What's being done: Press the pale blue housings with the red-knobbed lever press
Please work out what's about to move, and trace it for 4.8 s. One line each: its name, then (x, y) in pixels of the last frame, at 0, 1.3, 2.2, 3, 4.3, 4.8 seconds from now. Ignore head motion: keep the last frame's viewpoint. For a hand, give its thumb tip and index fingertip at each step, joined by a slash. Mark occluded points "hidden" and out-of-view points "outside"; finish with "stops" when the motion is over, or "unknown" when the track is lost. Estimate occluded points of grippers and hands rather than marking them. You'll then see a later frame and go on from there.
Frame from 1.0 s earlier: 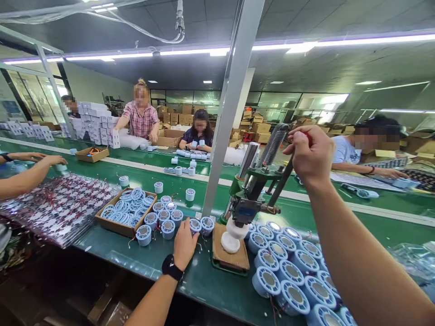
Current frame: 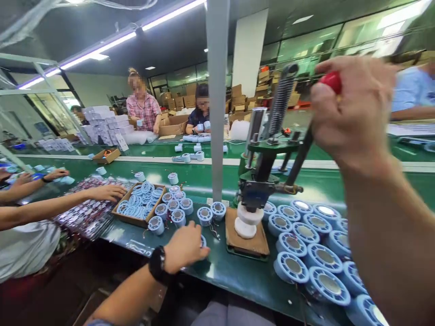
red-knobbed press lever: hidden (318, 126) (318, 126) (318, 126) (309, 135) (314, 140)
pale blue housing: (202, 242) (228, 258) (224, 259) (222, 258) (240, 221) (247, 223)
pale blue plastic ring: hidden (187, 244) hidden (210, 259) hidden hidden
left hand: (206, 243)/(198, 232) (180, 227)/(186, 227) (209, 249)/(216, 244) (211, 269)/(200, 235) (249, 227)/(243, 208) (208, 190)/(206, 177)

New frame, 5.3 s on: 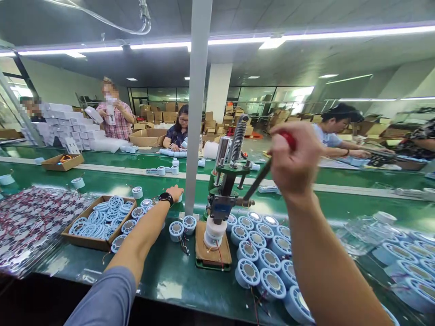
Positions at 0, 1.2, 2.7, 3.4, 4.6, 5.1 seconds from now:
red-knobbed press lever: (264, 172) (257, 157) (257, 157) (257, 157) (256, 163) (257, 166)
pale blue housing: (213, 235) (182, 238) (185, 235) stops
pale blue housing: (179, 196) (165, 258) (183, 285) (182, 282) (211, 235) (214, 235)
pale blue plastic ring: hidden hidden (169, 264) (182, 279) hidden hidden
left hand: (186, 191)/(186, 189) (106, 230)/(109, 229) (170, 273)/(166, 245) (180, 291)/(180, 260) (216, 236)/(212, 219) (173, 201)/(171, 189)
right hand: (277, 132)/(266, 133) (182, 243)/(180, 241) (181, 294)/(185, 267) (179, 288)/(187, 257) (286, 115)/(257, 131) unknown

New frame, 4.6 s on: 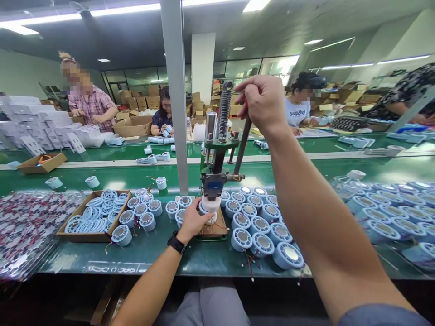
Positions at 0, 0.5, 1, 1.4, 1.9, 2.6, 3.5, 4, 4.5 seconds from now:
pale blue housing: (207, 213) (210, 213) (210, 213) (210, 213) (194, 236) (168, 218) stops
pale blue housing: (161, 183) (161, 183) (167, 185) (165, 238) (164, 240) (157, 248) (204, 250) (205, 252) (198, 251)
pale blue plastic ring: hidden hidden hidden hidden hidden (84, 208) (174, 242) (184, 254) (197, 250)
left hand: (212, 213)/(207, 199) (167, 188)/(163, 176) (174, 183)/(176, 180) (168, 240)/(164, 235) (93, 219)/(95, 215) (87, 208)/(87, 210) (175, 248)/(173, 236) (185, 265)/(186, 239) (196, 259)/(198, 231)

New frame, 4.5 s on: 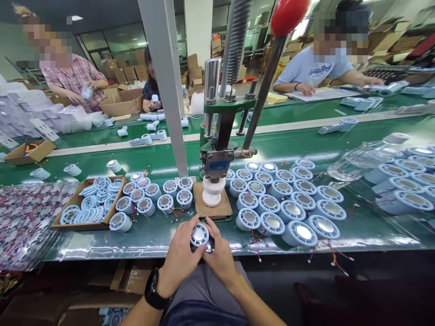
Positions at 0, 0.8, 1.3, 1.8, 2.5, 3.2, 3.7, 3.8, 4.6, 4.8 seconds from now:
red-knobbed press lever: (268, 77) (268, 77) (280, 103) (306, 137) (259, 90) (266, 81) stops
pale blue housing: (200, 236) (197, 209) (212, 194) (211, 193) (176, 216) stops
pale blue housing: (145, 206) (145, 206) (145, 206) (145, 206) (145, 206) (148, 224) (171, 242) (172, 243) (202, 243) (202, 242)
pale blue plastic ring: hidden hidden hidden hidden hidden hidden (77, 213) (133, 222) (169, 231) (180, 239)
left hand: (199, 244)/(200, 216) (203, 218)/(199, 198) (219, 202)/(213, 182) (219, 200)/(202, 175) (178, 226)/(179, 212) (89, 196)/(85, 193) (93, 212)/(93, 205) (125, 225)/(126, 220) (169, 243)/(168, 220) (182, 245)/(172, 220)
right hand: (202, 244)/(205, 217) (280, 88)/(289, 44) outside/(281, 37) unknown

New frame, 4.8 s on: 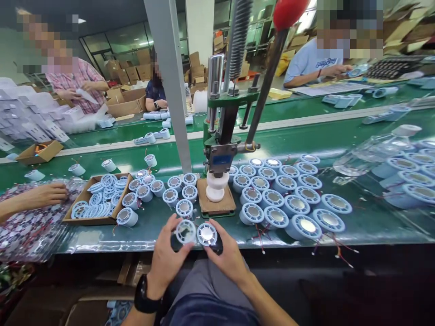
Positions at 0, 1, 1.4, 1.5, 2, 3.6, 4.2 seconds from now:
red-knobbed press lever: (269, 72) (269, 72) (265, 87) (270, 82) (285, 192) (274, 68) (274, 68)
pale blue housing: (207, 235) (202, 194) (216, 185) (216, 183) (217, 186) (182, 206) (184, 209)
pale blue housing: (150, 160) (150, 160) (150, 160) (150, 160) (150, 160) (171, 154) (216, 240)
left hand: (188, 237)/(178, 213) (212, 202)/(205, 186) (226, 191)/(220, 179) (225, 193)/(218, 178) (225, 196)/(211, 173) (173, 150)/(170, 147) (226, 242)/(214, 226)
right hand: (210, 244)/(209, 221) outside outside/(262, 7) outside (320, 254)/(301, 246) (180, 218)/(170, 206) (229, 216)/(230, 202)

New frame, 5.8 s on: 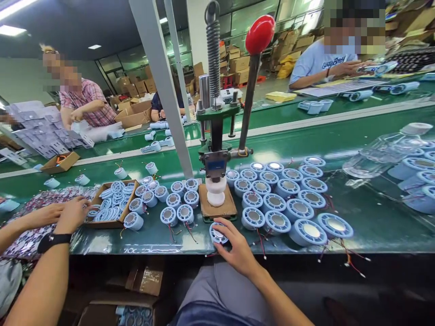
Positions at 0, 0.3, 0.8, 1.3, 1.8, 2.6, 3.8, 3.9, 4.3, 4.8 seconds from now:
red-knobbed press lever: (251, 86) (251, 86) (251, 86) (251, 86) (251, 86) (251, 86) (251, 195) (251, 203) (258, 105) (251, 93)
pale blue housing: (218, 233) (220, 232) (230, 235) (230, 235) (218, 237) (215, 235) (215, 191) (216, 192) (216, 190) (206, 230)
pale blue plastic ring: hidden (165, 218) (210, 234) (206, 236) (214, 235) (215, 233) hidden hidden hidden hidden
right hand: (217, 240)/(211, 228) (219, 240)/(213, 227) (229, 243)/(223, 231) (229, 243)/(225, 230) (222, 245)/(219, 222) (225, 244)/(211, 220) unknown

